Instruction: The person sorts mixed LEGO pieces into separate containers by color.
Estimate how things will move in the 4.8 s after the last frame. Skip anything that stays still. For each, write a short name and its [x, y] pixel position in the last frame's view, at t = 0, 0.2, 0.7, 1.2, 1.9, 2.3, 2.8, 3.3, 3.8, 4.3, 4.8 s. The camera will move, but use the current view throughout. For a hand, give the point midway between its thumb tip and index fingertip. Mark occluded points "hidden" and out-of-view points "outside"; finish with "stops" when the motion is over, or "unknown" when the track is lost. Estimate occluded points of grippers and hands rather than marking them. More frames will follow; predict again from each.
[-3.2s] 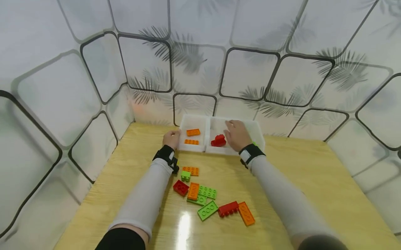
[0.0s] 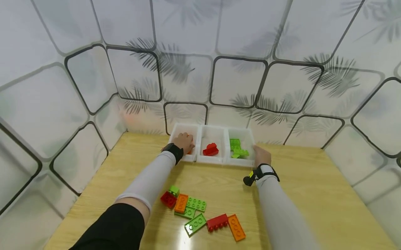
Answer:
small green LEGO brick: [174, 190] [174, 190] [174, 190] [176, 189] [180, 176] [191, 174] hidden hidden hidden hidden hidden
left hand: [192, 144] [193, 142] [190, 150] [179, 192] [180, 179] [194, 177] [237, 169] [247, 149] [247, 150] [245, 149] [220, 160]

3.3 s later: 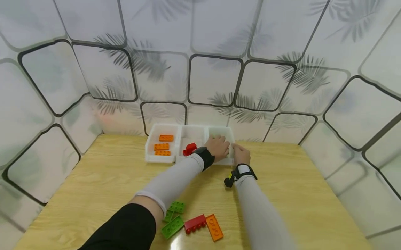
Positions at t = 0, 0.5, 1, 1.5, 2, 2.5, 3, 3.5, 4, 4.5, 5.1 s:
short red LEGO brick: [144, 203] [144, 203] [144, 203] [144, 203] [144, 200] [146, 188] hidden hidden hidden hidden hidden
left hand: [227, 148] [227, 149] [225, 147] [198, 160] [152, 199] [149, 191] [163, 171] [183, 146] [197, 138] stops

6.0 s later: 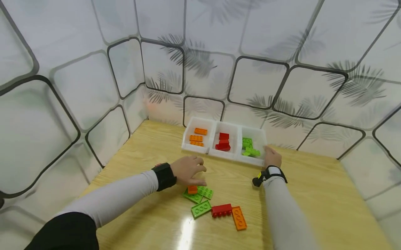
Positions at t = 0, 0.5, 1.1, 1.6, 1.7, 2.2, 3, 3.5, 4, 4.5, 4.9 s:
orange LEGO brick: [192, 189] [193, 184] [192, 176] hidden hidden hidden hidden hidden [198, 137] stops
long orange LEGO plate: [239, 218] [239, 218] [239, 218] [239, 218] [239, 218] [239, 218] [239, 218] [239, 218] [239, 218] [244, 226] [247, 226]
left hand: [206, 176] [199, 185] [192, 177] [191, 168] [192, 164] [202, 140] [206, 137] [209, 133] [242, 197] [242, 223] [250, 224]

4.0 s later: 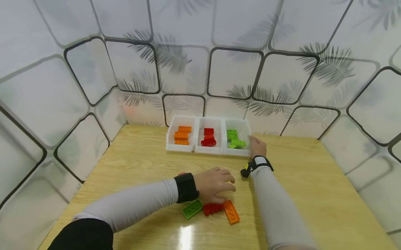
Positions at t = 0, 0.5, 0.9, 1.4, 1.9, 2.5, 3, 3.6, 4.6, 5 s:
long orange LEGO plate: [231, 212] [235, 220] [238, 220] hidden hidden hidden hidden hidden [183, 133] [183, 133]
left hand: [230, 192] [233, 218] [241, 218] [235, 211] [207, 165] [188, 137] [189, 138] [190, 142] [202, 191] [202, 189]

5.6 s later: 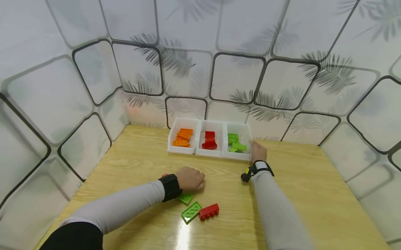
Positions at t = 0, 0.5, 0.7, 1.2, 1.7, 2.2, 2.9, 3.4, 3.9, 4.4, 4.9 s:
left hand: [200, 182] [209, 177] [220, 170] [242, 148] [243, 144] [245, 142] [241, 143] [188, 125] [169, 136] stops
right hand: [252, 140] [252, 140] [253, 140] [252, 141] [251, 141] [252, 141] [251, 141] [251, 141] [257, 138] [196, 157] [172, 193]

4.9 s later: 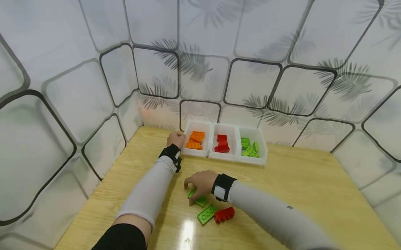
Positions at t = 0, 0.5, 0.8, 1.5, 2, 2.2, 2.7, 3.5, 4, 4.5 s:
long red LEGO brick: [224, 215] [224, 215] [224, 215] [224, 215] [224, 215] [224, 215] [224, 215] [222, 217] [223, 215] [226, 205]
right hand: [188, 195] [193, 186] [194, 181] [241, 153] [242, 142] [240, 138] [234, 143] [217, 217] [221, 216] [223, 206]

